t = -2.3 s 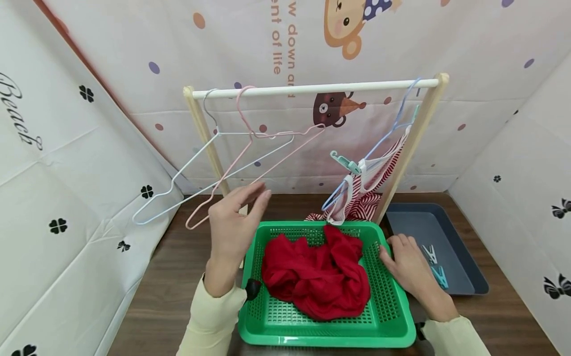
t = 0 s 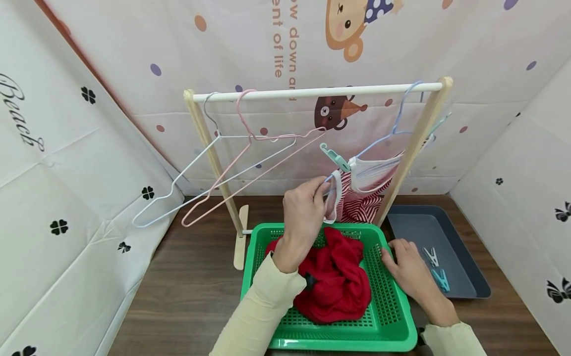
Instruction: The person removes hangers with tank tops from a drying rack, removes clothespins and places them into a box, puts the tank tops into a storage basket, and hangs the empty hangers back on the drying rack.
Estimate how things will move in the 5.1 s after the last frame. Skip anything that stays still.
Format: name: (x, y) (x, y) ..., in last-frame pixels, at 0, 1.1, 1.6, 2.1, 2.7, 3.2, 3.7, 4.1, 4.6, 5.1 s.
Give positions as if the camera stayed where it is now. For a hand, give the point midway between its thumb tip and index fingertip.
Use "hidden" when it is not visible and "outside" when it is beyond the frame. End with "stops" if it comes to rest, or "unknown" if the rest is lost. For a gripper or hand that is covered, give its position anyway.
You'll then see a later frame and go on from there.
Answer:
blue wire hanger: (393, 135) (364, 124) (335, 129) (324, 128) (316, 148) (312, 174) (309, 191) (309, 199) (303, 210) (310, 211)
red and white striped tank top: (360, 192) (348, 190) (336, 191) (329, 192) (324, 199) (320, 210) (321, 218) (319, 221) (318, 225) (320, 227)
mint green clothespin: (440, 123) (412, 120) (396, 118) (394, 112) (388, 136) (383, 166) (382, 189) (376, 203) (367, 215) (372, 217)
mint green clothespin: (336, 158) (298, 147) (273, 159) (255, 162) (248, 179) (245, 197) (246, 208) (243, 212) (242, 219) (253, 220)
left hand: (332, 181) (294, 170) (269, 180) (253, 184) (244, 199) (243, 217) (241, 228) (235, 230) (234, 237) (244, 238)

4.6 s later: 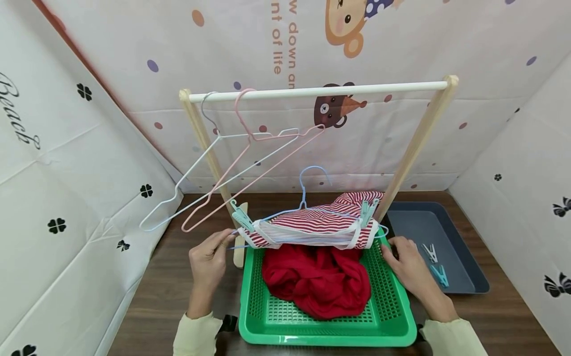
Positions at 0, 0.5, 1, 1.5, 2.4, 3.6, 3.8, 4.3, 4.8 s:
blue wire hanger: (303, 208) (310, 209) (318, 211) (317, 216) (319, 222) stops
mint green clothespin: (368, 212) (373, 214) (380, 221) (377, 224) (378, 227) stops
mint green clothespin: (242, 217) (253, 218) (262, 220) (261, 227) stops
left hand: (234, 234) (244, 235) (252, 236) (252, 243) stops
right hand: (389, 249) (389, 249) (389, 247) (388, 247) (384, 246) (383, 230) (382, 231) (381, 230) (388, 235)

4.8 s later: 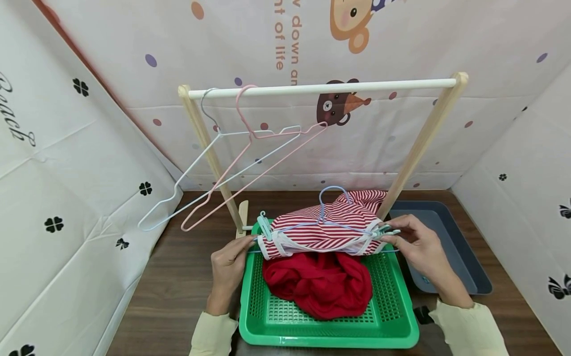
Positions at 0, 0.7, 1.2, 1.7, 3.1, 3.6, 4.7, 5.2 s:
mint green clothespin: (384, 231) (394, 228) (409, 221) (423, 221) (412, 228) (410, 229) (405, 232) (405, 233)
right hand: (391, 236) (400, 229) (416, 222) (428, 223) (417, 230) stops

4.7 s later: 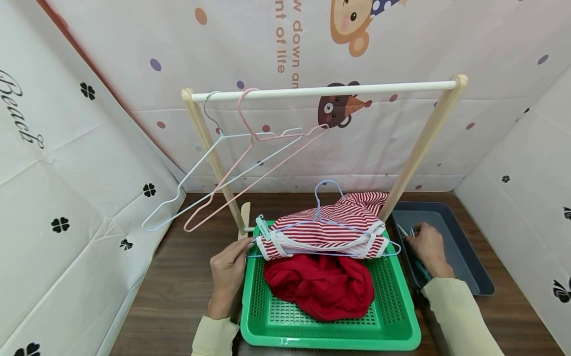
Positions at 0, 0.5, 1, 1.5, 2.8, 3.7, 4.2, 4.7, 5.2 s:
blue wire hanger: (319, 218) (319, 218) (319, 218) (319, 218) (322, 205) (323, 219) stops
red and white striped tank top: (326, 228) (326, 229) (326, 229) (326, 229) (346, 222) (337, 229) stops
right hand: (417, 236) (419, 235) (416, 212) (395, 206) (292, 225) (272, 232) (266, 239) stops

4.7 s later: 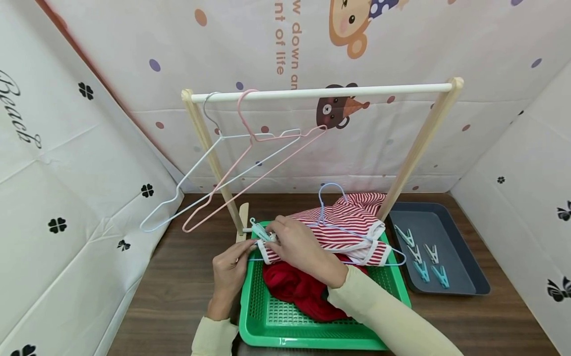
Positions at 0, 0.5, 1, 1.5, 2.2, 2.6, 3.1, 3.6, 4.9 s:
red and white striped tank top: (335, 230) (333, 230) (333, 230) (333, 230) (333, 231) (333, 231) (333, 231) (335, 229) (321, 231)
mint green clothespin: (260, 231) (258, 235) (257, 234) (254, 236) (255, 235) (253, 233) (259, 229) (272, 229) (337, 209)
right hand: (267, 239) (266, 240) (253, 237) (249, 245) (252, 244) (250, 240) (255, 239) (268, 235) (337, 217)

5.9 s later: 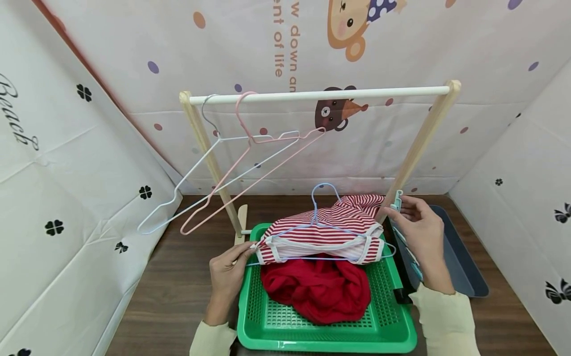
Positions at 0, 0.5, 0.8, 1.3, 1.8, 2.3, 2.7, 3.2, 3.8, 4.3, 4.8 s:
mint green clothespin: (397, 202) (417, 206) (420, 211) (422, 218) (424, 222) (423, 226) (422, 227) (419, 229) (417, 235) (417, 235) hidden
right hand: (397, 204) (419, 207) (423, 213) (427, 223) (430, 226) (430, 232) (428, 234) (429, 235) (426, 218) (415, 202) (378, 213)

